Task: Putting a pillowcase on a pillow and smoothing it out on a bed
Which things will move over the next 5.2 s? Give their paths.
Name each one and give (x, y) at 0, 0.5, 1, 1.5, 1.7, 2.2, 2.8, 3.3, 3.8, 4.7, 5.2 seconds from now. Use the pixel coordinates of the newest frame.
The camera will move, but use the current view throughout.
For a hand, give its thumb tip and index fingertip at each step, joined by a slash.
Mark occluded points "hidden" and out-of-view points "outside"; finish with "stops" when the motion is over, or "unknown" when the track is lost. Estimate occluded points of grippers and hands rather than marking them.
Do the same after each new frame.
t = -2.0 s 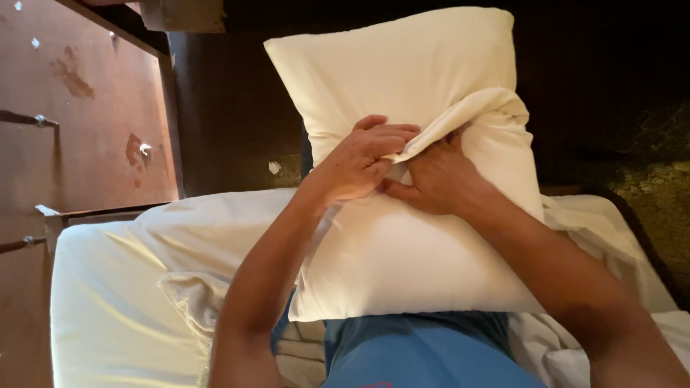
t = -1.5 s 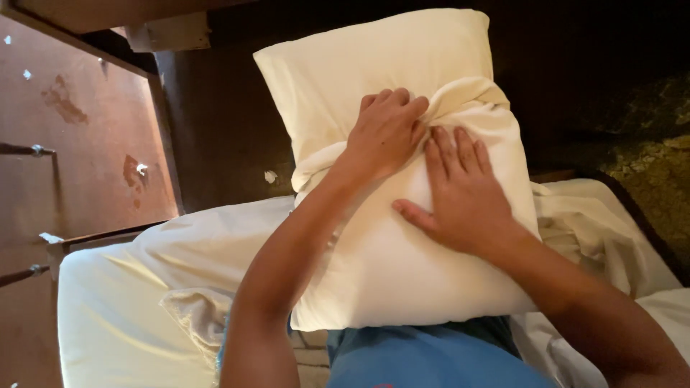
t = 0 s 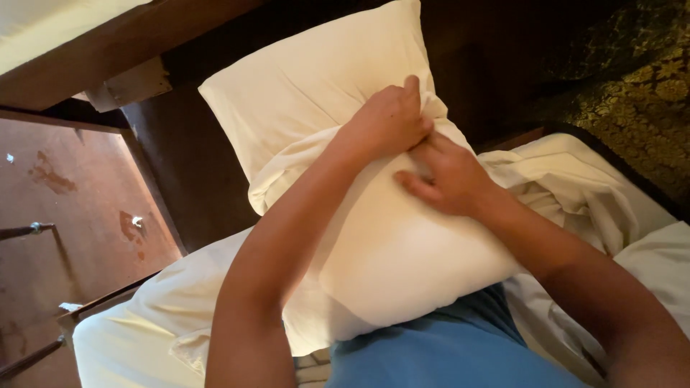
white pillow in pillowcase: (358, 178) (362, 173) (363, 165) (360, 170) (363, 166) (358, 170) (356, 173) (357, 176) (347, 172) (342, 182) (341, 174)
left hand: (430, 124)/(412, 112) (437, 125)/(444, 114) (428, 102)/(416, 105) (424, 127)/(422, 119) (399, 121)/(393, 113) (403, 137)/(391, 137) (345, 135)/(337, 136) (372, 146)/(359, 149) (315, 160)/(306, 165) (288, 193)/(283, 200) (310, 205)/(313, 214)
right hand: (400, 178)/(407, 147) (416, 168)/(422, 160) (417, 175)/(424, 130) (397, 172)/(405, 152) (393, 178)/(395, 127) (369, 204)/(367, 163) (372, 213)/(364, 153) (349, 202)/(367, 173) (354, 221)/(338, 173) (328, 254)/(306, 210) (313, 250)/(319, 204)

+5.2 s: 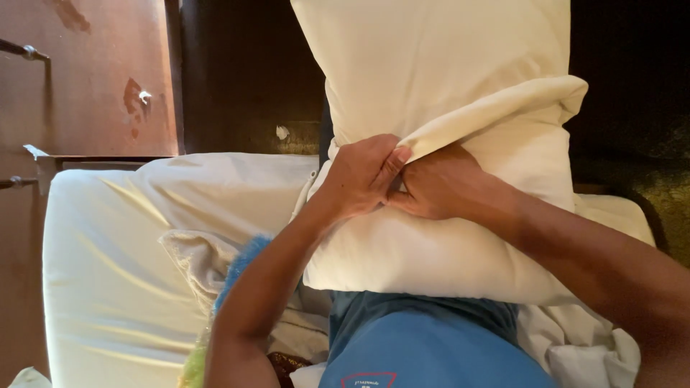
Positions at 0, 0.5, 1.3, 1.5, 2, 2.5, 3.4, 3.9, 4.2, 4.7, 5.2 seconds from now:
white pillow in pillowcase: (444, 131) (440, 131) (436, 132) (440, 133) (457, 140) (456, 134) (458, 140) (458, 139) (459, 141) (453, 141) (445, 142)
left hand: (407, 150)/(394, 162) (332, 131)/(344, 142) (364, 149)/(364, 128) (371, 146)/(376, 130) (388, 155)/(401, 145) (441, 116)/(447, 103) (493, 111)/(499, 102) (511, 124)/(514, 117) (520, 113)/(527, 104) (534, 133)/(549, 127) (544, 109)/(550, 105)
right hand: (378, 198)/(394, 155) (373, 216)/(349, 176) (358, 188)/(363, 164) (379, 199)/(379, 150) (386, 182)/(391, 139) (421, 195)/(452, 121) (467, 190)/(488, 117) (460, 166)/(463, 134) (506, 174)/(535, 117) (499, 163)/(501, 130) (549, 156)/(550, 125)

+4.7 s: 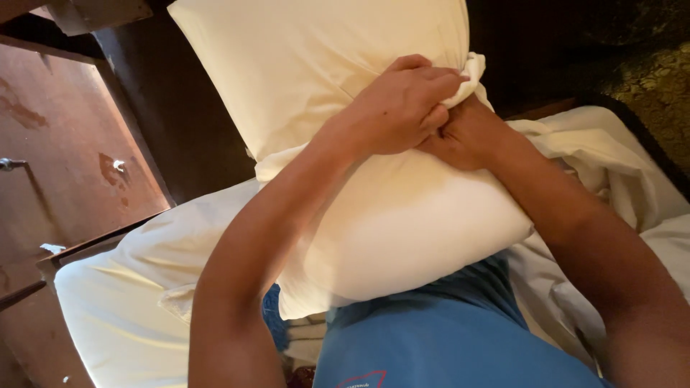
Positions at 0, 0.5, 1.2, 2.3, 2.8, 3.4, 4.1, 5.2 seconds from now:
white pillow in pillowcase: (369, 138) (371, 134) (374, 132) (370, 133) (361, 138) (355, 146) (344, 152) (333, 165)
left hand: (442, 105)/(457, 93) (458, 69)/(465, 61) (463, 76)/(460, 75) (407, 87)/(394, 87) (424, 108)/(415, 108) (355, 124)/(337, 137) (302, 153)/(298, 153) (252, 178)/(255, 194)
right hand: (417, 148)/(415, 109) (468, 122)/(464, 86) (447, 150)/(463, 91) (412, 190)/(402, 131) (377, 174)/(389, 134) (359, 237)/(347, 154) (345, 236)/(324, 180) (305, 262)/(270, 223)

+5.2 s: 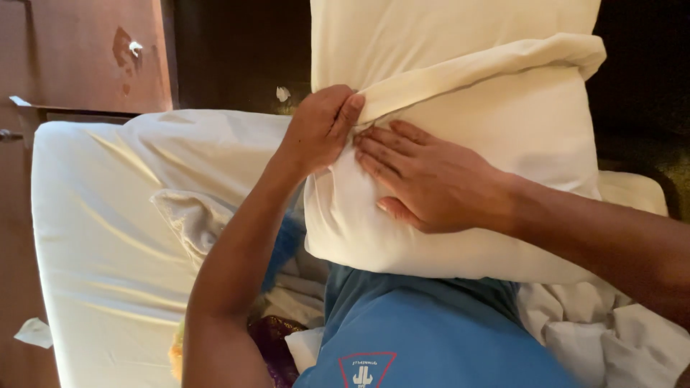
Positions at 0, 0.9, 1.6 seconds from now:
left hand: (360, 97)/(344, 119) (320, 111)/(332, 124) (344, 156)/(344, 140)
right hand: (377, 202)/(355, 151) (343, 200)/(326, 159) (385, 184)/(376, 153)

